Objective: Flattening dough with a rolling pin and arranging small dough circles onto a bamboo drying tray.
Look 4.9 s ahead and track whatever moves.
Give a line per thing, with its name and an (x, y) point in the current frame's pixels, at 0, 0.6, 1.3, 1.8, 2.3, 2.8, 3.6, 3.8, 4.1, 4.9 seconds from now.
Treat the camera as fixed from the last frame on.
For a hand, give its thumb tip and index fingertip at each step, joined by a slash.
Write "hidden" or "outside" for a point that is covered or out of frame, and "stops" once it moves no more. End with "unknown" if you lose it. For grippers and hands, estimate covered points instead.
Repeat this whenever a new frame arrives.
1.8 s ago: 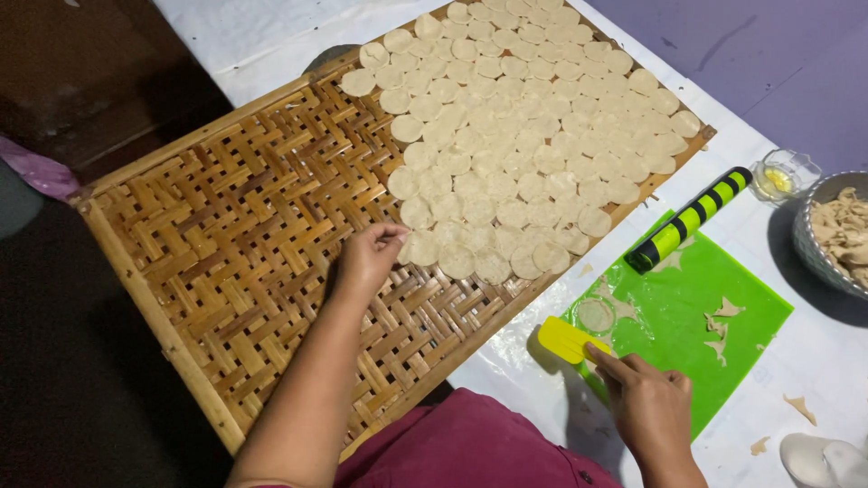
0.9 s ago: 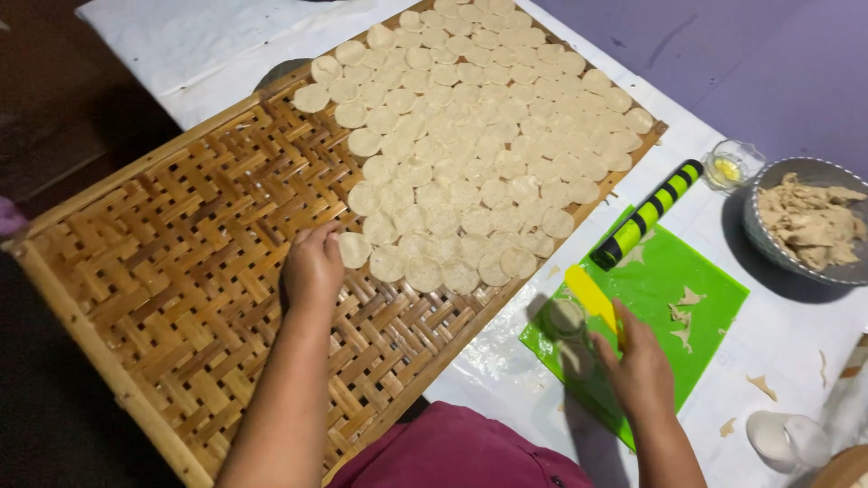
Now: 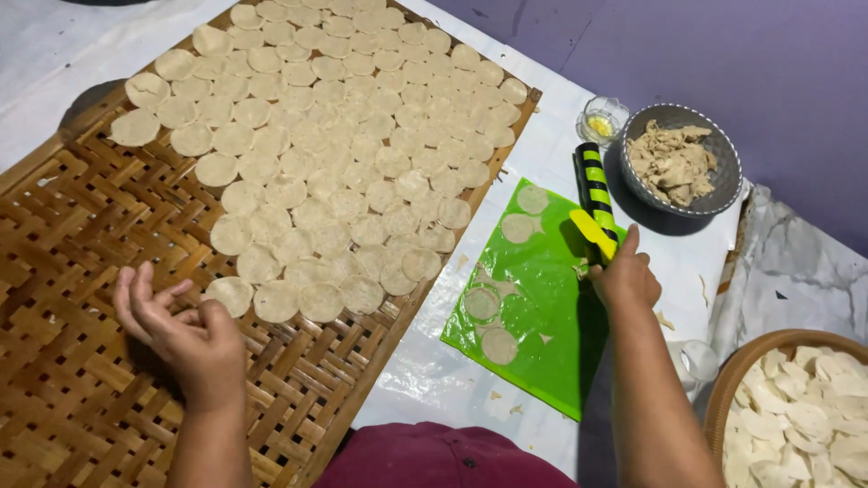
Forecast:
yellow spatula: (597, 237) (558, 285) (550, 255) (539, 243) (480, 316) (464, 323) (474, 327) (478, 325) (476, 325) (564, 249)
green and black striped rolling pin: (597, 203) (610, 220) stops
small dough circle: (518, 228) (518, 228) (518, 228) (515, 224) (431, 302) (417, 313) (234, 250) (232, 251) (231, 252) (215, 262)
left hand: (199, 307)/(143, 267) (402, 323)/(395, 282) (395, 327)/(388, 286) (416, 324)/(415, 293) (402, 278)/(429, 290) (413, 302)/(417, 298) (214, 251)/(222, 240) (211, 253)/(218, 242) (216, 255)/(222, 240) (302, 278)/(291, 241)
right hand: (600, 266)/(637, 230) (573, 310)/(562, 289) (569, 275)/(555, 263) (554, 268)/(547, 248) (513, 336)/(487, 314) (492, 348)/(477, 326) (504, 352)/(489, 333) (512, 352)/(494, 333) (509, 352)/(493, 331) (580, 274)/(568, 257)

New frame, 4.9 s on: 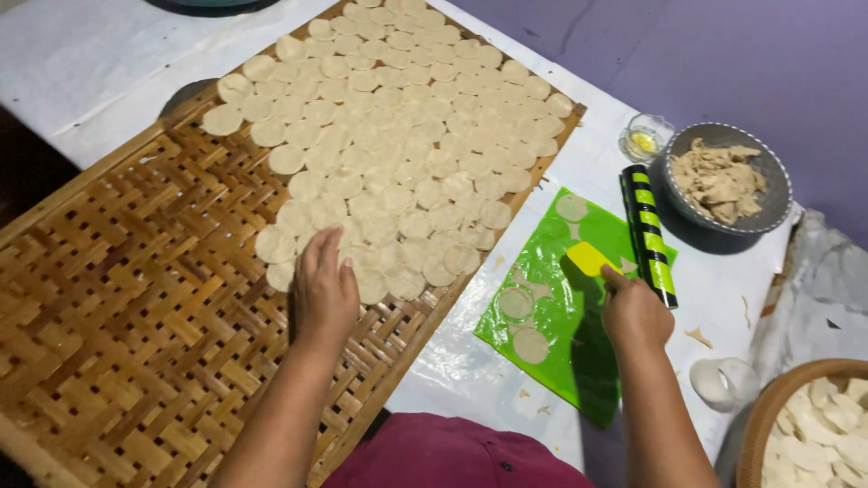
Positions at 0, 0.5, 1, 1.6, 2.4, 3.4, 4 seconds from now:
yellow spatula: (597, 264) (605, 237) (599, 240) (593, 216) (513, 309) (546, 311) (572, 334)
small dough circle: (572, 207) (572, 207) (572, 207) (571, 201) (462, 315) (378, 291) (423, 301)
left hand: (344, 266)/(338, 231) (408, 309)/(414, 275) (411, 308)/(414, 280) (415, 306)/(419, 275) (459, 300)/(473, 289) (383, 279)/(383, 275) (416, 286)/(418, 282)
right hand: (612, 289)/(600, 273) (624, 249)/(616, 242) (609, 241)/(630, 258) (613, 241)/(600, 224) (551, 328)/(521, 309) (578, 348)/(562, 320) (600, 373)/(585, 350)

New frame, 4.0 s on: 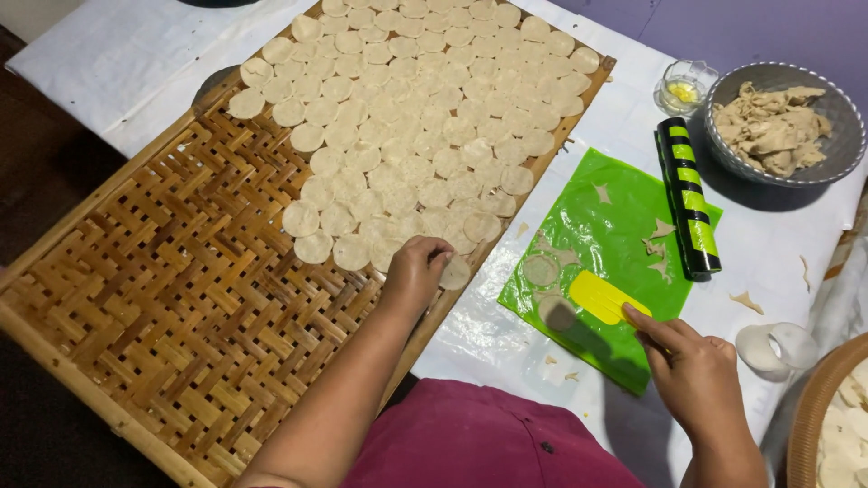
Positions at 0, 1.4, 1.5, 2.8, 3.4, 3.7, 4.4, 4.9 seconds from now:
yellow spatula: (612, 301) (608, 346) (606, 345) (568, 329) (566, 332) (572, 328) (613, 326) (622, 305)
small dough circle: (556, 313) (556, 313) (556, 313) (489, 309) (429, 282) stops
left hand: (447, 258)/(449, 254) (458, 244)/(442, 215) (464, 248)/(449, 220) (486, 306)/(490, 299) (417, 281)/(418, 270) (410, 277)/(400, 270) (413, 272)/(414, 259) (446, 293)/(450, 275)
right hand: (643, 341)/(627, 318) (642, 362)/(618, 353) (639, 363)/(615, 355) (594, 359)/(577, 337) (596, 359)/(576, 339) (606, 362)/(584, 336) (642, 352)/(616, 337) (651, 334)/(621, 315)

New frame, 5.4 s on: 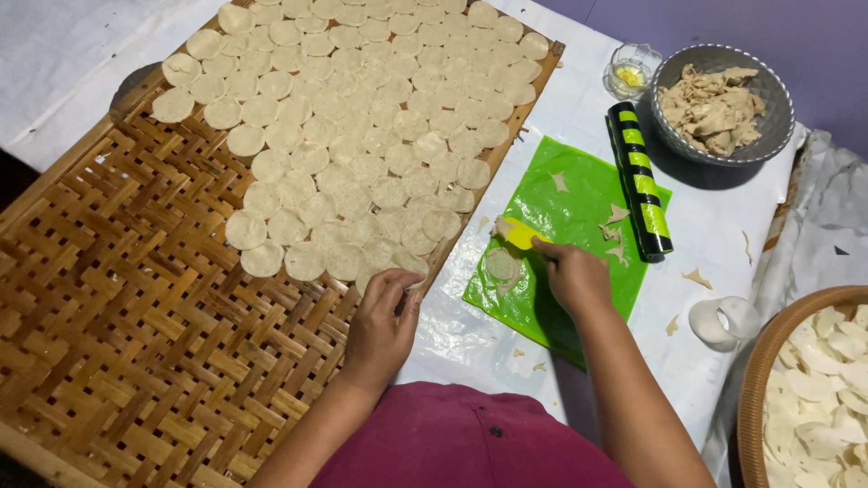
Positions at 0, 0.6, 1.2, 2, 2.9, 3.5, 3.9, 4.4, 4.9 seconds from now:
yellow spatula: (529, 239) (533, 307) (592, 274) (542, 293) (503, 294) (487, 293) (509, 295) (519, 298) (527, 295)
small dough circle: (503, 263) (503, 263) (503, 263) (503, 263) (460, 284) (425, 289) (228, 213) (255, 171) (247, 173)
dough scrap: (503, 226) (533, 269) (562, 251) (581, 239) stops
left hand: (416, 294)/(422, 280) (458, 315)/(466, 298) (464, 324)/(472, 303) (457, 318)/(464, 296) (433, 262)/(455, 273) (427, 280)/(430, 276) (217, 215)/(219, 201) (235, 165)/(244, 159) (226, 163)/(236, 157)
right hand: (554, 265)/(534, 249) (551, 326)/(545, 322) (600, 312)/(601, 294) (566, 316)/(542, 301) (532, 322)/(512, 298) (512, 318)/(503, 300) (535, 326)/(524, 303) (542, 330)/(536, 306) (552, 330)/(541, 305)

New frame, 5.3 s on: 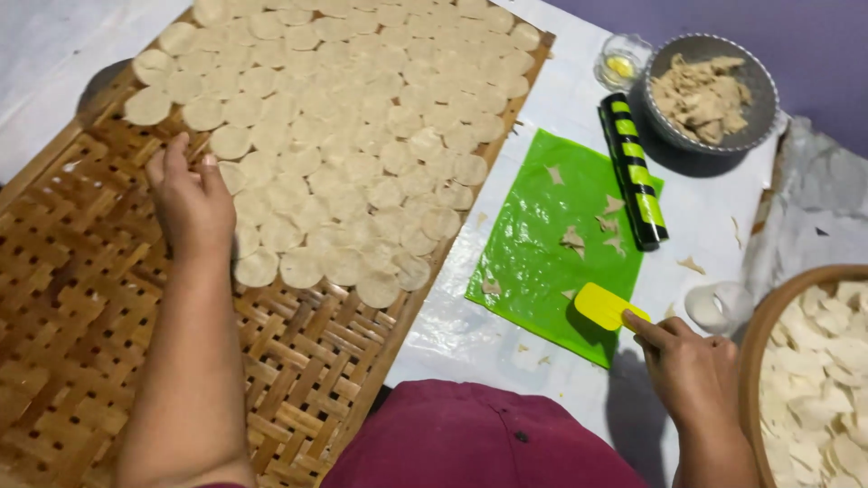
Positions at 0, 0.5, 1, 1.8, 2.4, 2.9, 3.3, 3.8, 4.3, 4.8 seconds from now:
yellow spatula: (614, 310) (549, 292) (618, 276) (664, 350) (663, 232) (661, 289) (679, 303) (699, 339) (749, 342) (778, 323)
green and black striped rolling pin: (633, 169) (633, 169) (633, 169) (633, 169) (642, 176) (684, 239) (720, 254) (721, 262) stops
round basket of dried crackers: (821, 386) (821, 386) (821, 386) (821, 386) (821, 386) (821, 386) (821, 386) (821, 386) outside outside
left hand: (207, 163)/(185, 140) (472, 305)/(476, 273) (496, 337)/(503, 311) (505, 316)/(496, 273) (485, 291)/(473, 274) (480, 288)/(476, 275) (481, 288)/(477, 275) (478, 281)/(474, 271) stops
right hand: (645, 343)/(631, 322) (571, 330)/(558, 305) (634, 309)/(627, 285) (666, 401)/(674, 361) (663, 253)/(693, 232) (647, 310)/(674, 316) (659, 314)/(692, 330) (696, 373)/(732, 351) (755, 380)/(771, 368) (781, 354)/(790, 333)

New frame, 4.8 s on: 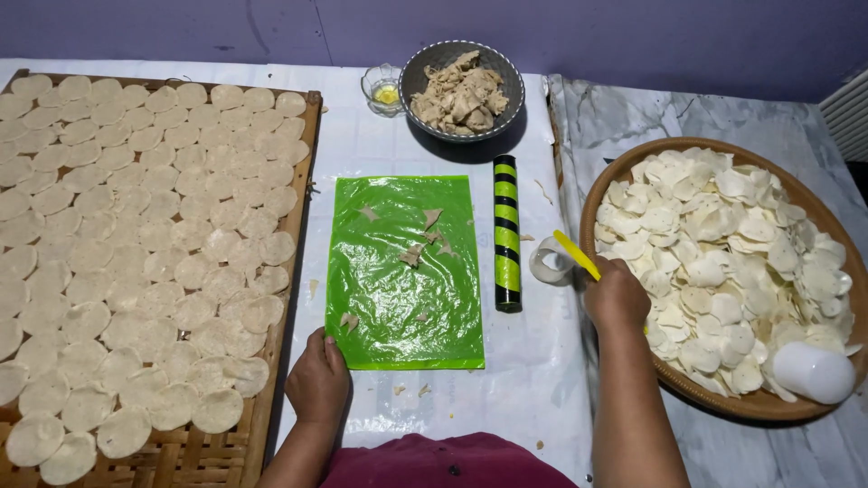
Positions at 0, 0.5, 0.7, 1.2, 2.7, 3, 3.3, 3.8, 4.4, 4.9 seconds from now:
yellow spatula: (580, 259) (581, 225) (580, 224) (509, 257) (521, 193) (528, 128) (518, 114) (511, 120) (485, 127) (467, 133)
round basket of dried crackers: (723, 275) (709, 226) stops
lump of dough: hidden hidden hidden hidden hidden hidden hidden (464, 120) (451, 129) (443, 133)
left hand: (329, 343)/(325, 333) (330, 342)/(329, 332) (331, 344)/(330, 338) (330, 348)/(328, 344) (329, 350)/(326, 366) (343, 285)/(335, 290) (432, 160)/(402, 141) (445, 148)/(417, 113) (442, 147)/(407, 119) (434, 152)/(396, 120)
right hand: (593, 282)/(592, 262) (593, 247)/(589, 230) (591, 245)/(589, 232) (515, 275)/(538, 245) (532, 212)/(538, 207) (545, 132)/(549, 136) (524, 113)/(531, 117) (518, 117)/(530, 124) (484, 126)/(495, 130) (469, 135)/(472, 141)

